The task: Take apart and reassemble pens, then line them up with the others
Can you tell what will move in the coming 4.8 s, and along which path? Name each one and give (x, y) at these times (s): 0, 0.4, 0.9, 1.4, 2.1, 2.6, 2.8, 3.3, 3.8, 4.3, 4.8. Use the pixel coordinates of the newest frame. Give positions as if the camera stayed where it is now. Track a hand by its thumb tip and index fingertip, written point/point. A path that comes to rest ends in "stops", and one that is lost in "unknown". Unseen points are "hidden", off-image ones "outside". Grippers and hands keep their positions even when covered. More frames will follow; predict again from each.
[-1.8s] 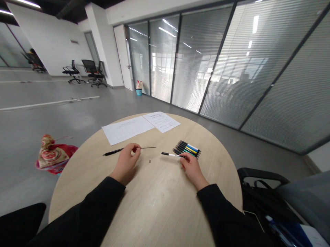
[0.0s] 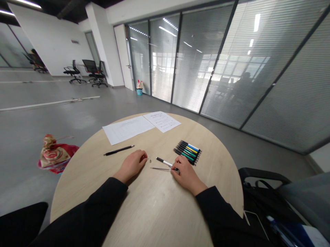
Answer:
white pen with black grip: (167, 163) (167, 163) (167, 164) (167, 163) (167, 163) (168, 164) (169, 160) (173, 154) (175, 154) (173, 155) (170, 158)
thin ink refill: (161, 169) (161, 169) (161, 169) (161, 169) (161, 169) (161, 169) (163, 171) (163, 168) (153, 152) (154, 153) (155, 156)
left hand: (146, 159)/(146, 160) (146, 159)/(145, 161) (142, 157)/(144, 158) (139, 157)/(141, 158) (147, 159)/(148, 160) (157, 171)/(158, 172) (158, 171)/(156, 174) (157, 166)/(156, 170) (147, 155)/(147, 158) (148, 156)/(149, 159) (150, 157)/(152, 159)
right hand: (173, 170)/(172, 172) (173, 170)/(172, 171) (180, 162)/(177, 164) (181, 161)/(178, 162) (176, 164)/(175, 163) (177, 165)/(176, 166) (178, 163)/(177, 163) (180, 159)/(179, 159) (182, 159)/(180, 158) (181, 159)/(180, 159) (179, 162)/(177, 162)

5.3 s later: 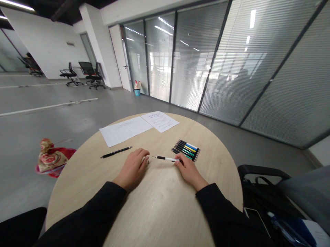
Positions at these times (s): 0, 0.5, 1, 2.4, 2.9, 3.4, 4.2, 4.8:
left hand: (148, 158)/(150, 157) (151, 160)/(152, 161) (152, 161)/(152, 165) (145, 158)/(146, 161) (147, 159)/(149, 160) (147, 160)/(150, 161) stops

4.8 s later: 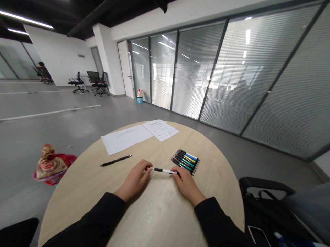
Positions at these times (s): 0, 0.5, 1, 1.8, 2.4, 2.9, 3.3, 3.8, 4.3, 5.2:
left hand: (150, 169)/(152, 170) (152, 170)/(146, 174) (150, 169)/(150, 171) (154, 170)/(152, 170) (154, 171)/(153, 172) (154, 171)/(153, 172) (154, 171)/(153, 174) (154, 174)/(153, 175) (153, 171)/(152, 172) (153, 169)/(149, 175)

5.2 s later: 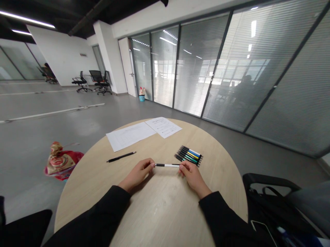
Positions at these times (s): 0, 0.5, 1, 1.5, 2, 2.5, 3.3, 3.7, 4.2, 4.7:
white pen with black grip: (168, 165) (167, 165) (167, 166) (167, 167) (166, 166) (159, 168) stops
left hand: (156, 164)/(153, 170) (157, 164)/(152, 172) (156, 163)/(151, 174) (156, 164)/(153, 174) (156, 163)/(153, 169) (160, 164)/(159, 167) (163, 167)/(160, 171) stops
right hand: (180, 165)/(179, 169) (179, 166)/(180, 169) (179, 166)/(179, 170) (179, 166)/(179, 170) (178, 168)/(179, 172) (164, 188)/(156, 186) (162, 189)/(159, 189) stops

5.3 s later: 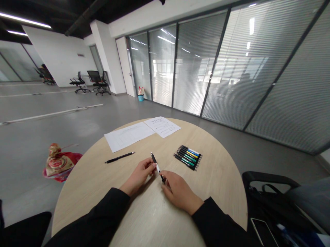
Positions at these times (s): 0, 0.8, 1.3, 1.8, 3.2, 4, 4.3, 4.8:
white pen with black grip: (157, 167) (169, 170) (180, 166) (183, 163) stops
black pen: (120, 157) (120, 157) (120, 157) (120, 157) (115, 159) (134, 157) (142, 162) (153, 185)
left hand: (159, 164)/(155, 170) (157, 164)/(155, 163) (156, 165)/(155, 165) (157, 165)/(155, 166) (135, 158)/(135, 151) (132, 160)/(131, 160) (141, 164)/(141, 165) (157, 169)/(154, 167)
right hand: (164, 187)/(158, 177) (180, 175)/(179, 175) (189, 171)/(187, 170) (191, 169)/(191, 170) (189, 168)/(186, 169) (184, 172)/(181, 173) (182, 173)/(179, 175) (177, 176)/(175, 178)

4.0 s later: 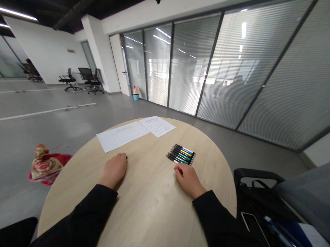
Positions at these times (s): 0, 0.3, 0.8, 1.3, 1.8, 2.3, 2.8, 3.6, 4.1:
black pen: (127, 157) (136, 162) (145, 184) (160, 174) (159, 171) (158, 168) stops
left hand: (126, 160)/(125, 161) (135, 164)/(135, 165) (150, 168)/(147, 167) (153, 168)/(147, 169) (149, 176)/(145, 176) (147, 171)/(144, 172) stops
right hand: (178, 170)/(175, 172) (175, 172)/(172, 174) (171, 175)/(169, 177) (165, 181)/(163, 179) (171, 170)/(167, 167) (172, 168)/(169, 166) (173, 168)/(170, 167) stops

